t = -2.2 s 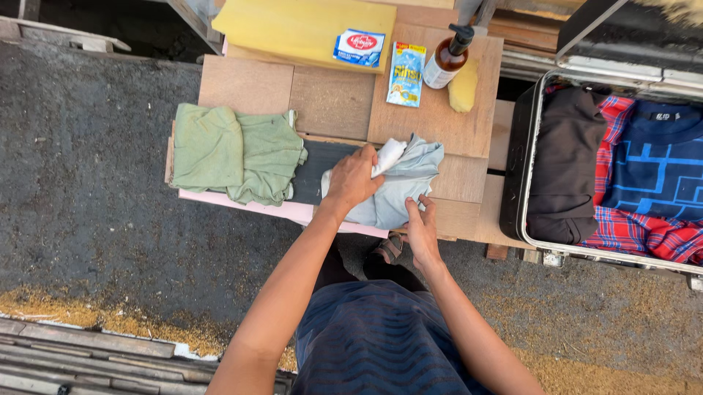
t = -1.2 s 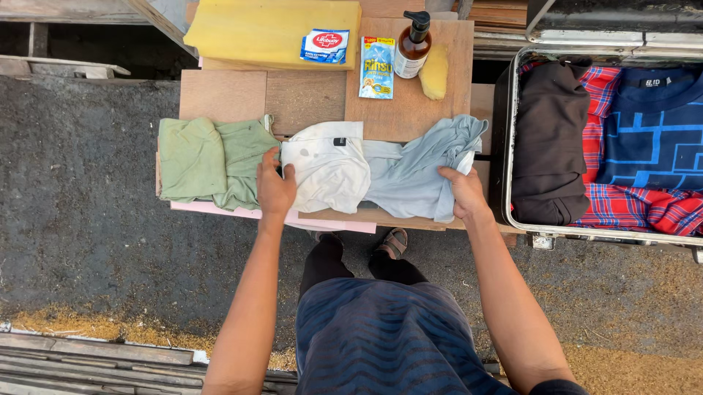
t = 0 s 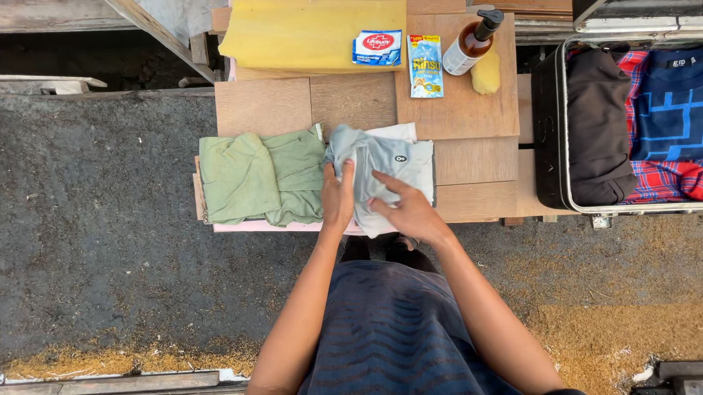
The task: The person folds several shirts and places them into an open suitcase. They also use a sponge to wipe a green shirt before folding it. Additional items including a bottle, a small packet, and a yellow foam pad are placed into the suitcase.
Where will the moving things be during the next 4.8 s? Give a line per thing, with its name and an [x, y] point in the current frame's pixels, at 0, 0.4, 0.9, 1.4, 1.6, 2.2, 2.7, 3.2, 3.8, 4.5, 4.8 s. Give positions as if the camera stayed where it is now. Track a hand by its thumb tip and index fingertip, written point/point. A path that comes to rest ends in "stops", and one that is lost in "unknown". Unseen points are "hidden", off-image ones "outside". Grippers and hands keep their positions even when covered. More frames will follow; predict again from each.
pale blue and white shirt: [382, 176] [380, 180] [428, 166] [586, 200] [647, 181] [656, 103] [668, 89] stops
left hand: [349, 163]/[333, 156] [369, 178]/[339, 176] [414, 189]/[413, 153] [615, 169]/[597, 138] [623, 140]/[592, 112] [620, 118]/[593, 103] [628, 111]/[625, 80] [624, 110]/[630, 76] [430, 123]/[395, 94] [237, 177]/[212, 172] [226, 174]/[216, 158]
right hand: [375, 205]/[379, 177] [410, 179]/[438, 166] [447, 203]/[494, 158] [554, 229]/[544, 203] [639, 209]/[628, 182] [640, 104]/[629, 101] [638, 110]/[671, 83] [636, 123]/[658, 95] [516, 138]/[511, 120] [311, 175]/[336, 162] [316, 167]/[335, 159]

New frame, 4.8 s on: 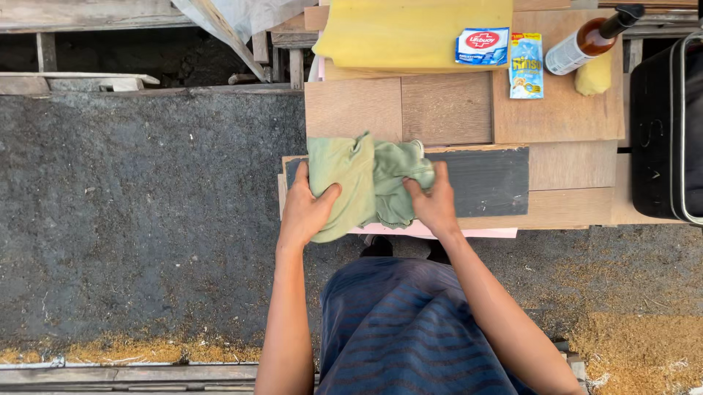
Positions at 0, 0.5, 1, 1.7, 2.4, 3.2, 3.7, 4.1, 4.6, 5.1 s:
green shirt: [365, 187] [485, 170] [522, 203] [499, 193] [473, 174] [461, 171] stops
yellow sponge: [594, 72] [594, 72] [594, 72] [594, 72] [594, 72] [594, 72] [594, 72] [594, 72] [577, 135] [488, 185]
left hand: [336, 185]/[321, 167] [485, 174]/[464, 132] [488, 179]/[459, 152] [431, 195]/[425, 174] [449, 172]/[456, 147] [467, 211]/[462, 198] [433, 211]/[425, 210] [414, 217]/[399, 199] [426, 191]/[425, 162] [419, 215]/[422, 156]
right hand: [409, 177]/[424, 170] [524, 172]/[500, 146] [550, 204]/[507, 183] [584, 195]/[544, 164] [509, 180]/[532, 147] [511, 179]/[525, 147] [509, 181]/[523, 148] [561, 99]/[607, 74] [556, 151]/[594, 122] [483, 212]/[476, 187]

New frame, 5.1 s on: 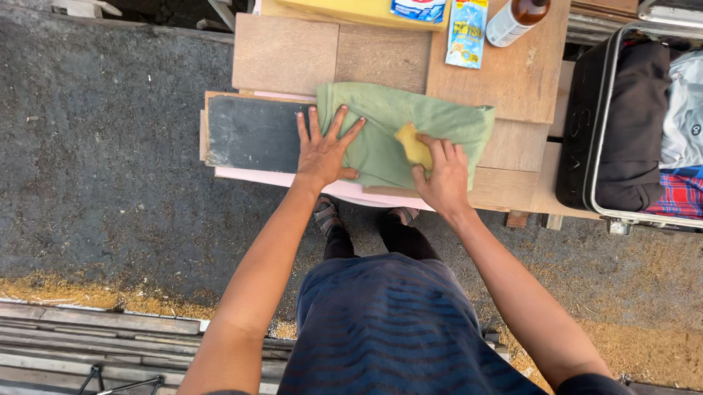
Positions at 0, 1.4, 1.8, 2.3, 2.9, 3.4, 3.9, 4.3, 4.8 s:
yellow sponge: [415, 147] [413, 175] [353, 207] [329, 205] [323, 202] [472, 233] [356, 180] [416, 127] [364, 149]
left hand: [356, 180]/[363, 117] [351, 175]/[354, 114] [326, 186]/[350, 118] [312, 157]/[329, 128] [287, 146]/[294, 115] [338, 154]/[344, 118] [334, 172]/[340, 104] [328, 179]/[330, 107] [316, 180]/[330, 104]
right hand: [412, 178]/[407, 150] [443, 189]/[457, 171] [362, 220]/[362, 200] [324, 217]/[337, 197] [335, 219]/[338, 202] [456, 232]/[473, 227] [363, 201]/[364, 185] [429, 153]/[434, 138] [364, 184]/[356, 172]

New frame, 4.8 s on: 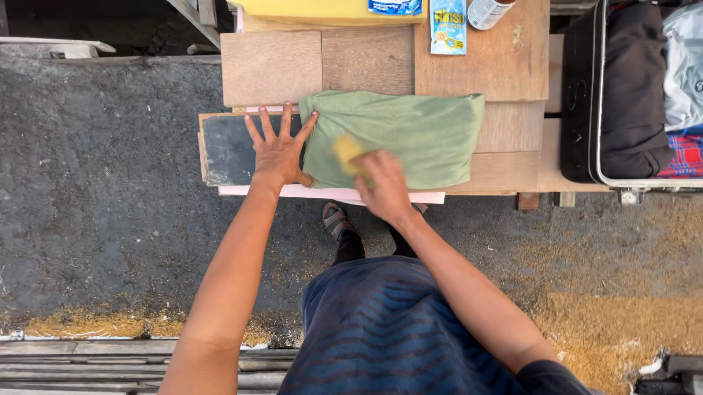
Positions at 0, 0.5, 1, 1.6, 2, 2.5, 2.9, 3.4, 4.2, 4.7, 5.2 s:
yellow sponge: [351, 155] [415, 110] [573, 110] [574, 16] [549, 29] outside outside [524, 64] [518, 168] [535, 143] [523, 163]
left hand: [310, 189]/[317, 113] [344, 144]/[344, 114] [378, 146]/[373, 112] [373, 149]/[363, 117] [371, 149]/[360, 117] [370, 149]/[358, 117] [369, 148]/[357, 115] [368, 147]/[356, 115] [372, 146]/[362, 112] [375, 143]/[366, 108] [376, 142]/[367, 106]
right hand: [356, 188]/[347, 177] [424, 137]/[423, 124] [546, 123]/[559, 114] [565, 40]/[564, 28] [568, 37]/[560, 24] outside outside [543, 84]/[536, 72] [536, 166]/[521, 163] [559, 159]/[554, 151] [547, 173]/[541, 170]

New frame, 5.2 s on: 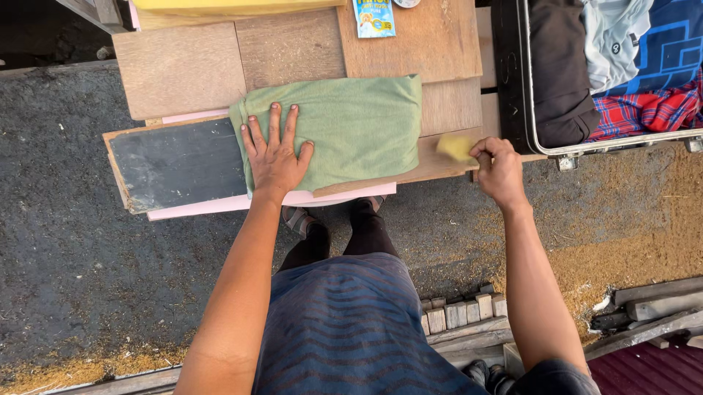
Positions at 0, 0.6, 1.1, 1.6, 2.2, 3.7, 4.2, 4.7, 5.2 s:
green shirt: [330, 134] [330, 134] [331, 138] [280, 141] [274, 144] [500, 165] [635, 122] [619, 115] [628, 111]
yellow sponge: [457, 149] [466, 71] [446, 61] stops
left hand: [310, 145]/[295, 108] [311, 151]/[296, 115] [307, 150]/[294, 115] [226, 144]/[207, 117] [265, 148]/[253, 105] [494, 155]/[498, 140] [625, 115]/[611, 103] [609, 107]/[600, 72] [616, 115]/[627, 78]
right hand: [482, 155]/[476, 153] [472, 91]/[473, 83] [395, 140]/[423, 130] [303, 154]/[325, 132] [289, 158]/[323, 126] [560, 175]/[551, 128] [661, 125]/[663, 106] [631, 120]/[656, 95] [649, 90]/[666, 64]

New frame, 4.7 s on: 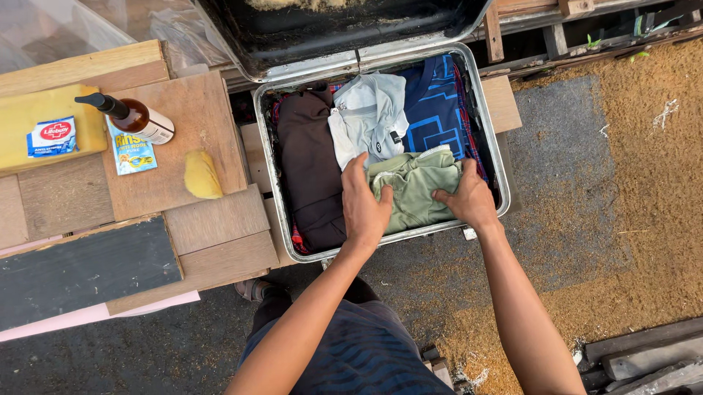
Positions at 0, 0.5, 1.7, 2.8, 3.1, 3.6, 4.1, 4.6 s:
brown pump bottle: [136, 118] [136, 118] [183, 115] [436, 121] [437, 119] [439, 113] [443, 107] [443, 107]
left hand: [387, 190]/[364, 160] [387, 200]/[386, 165] [178, 129]/[166, 111] [430, 127]/[418, 125] [433, 125]/[418, 121] [432, 120]/[420, 111] [281, 120]/[274, 112] [136, 164]/[135, 162]
right hand: [435, 192]/[461, 163] [417, 171]/[426, 145] [199, 132]/[205, 107] [440, 130]/[452, 111] [444, 126]/[454, 109] [451, 119]/[468, 96] [358, 130]/[372, 101] [161, 185]/[166, 170]

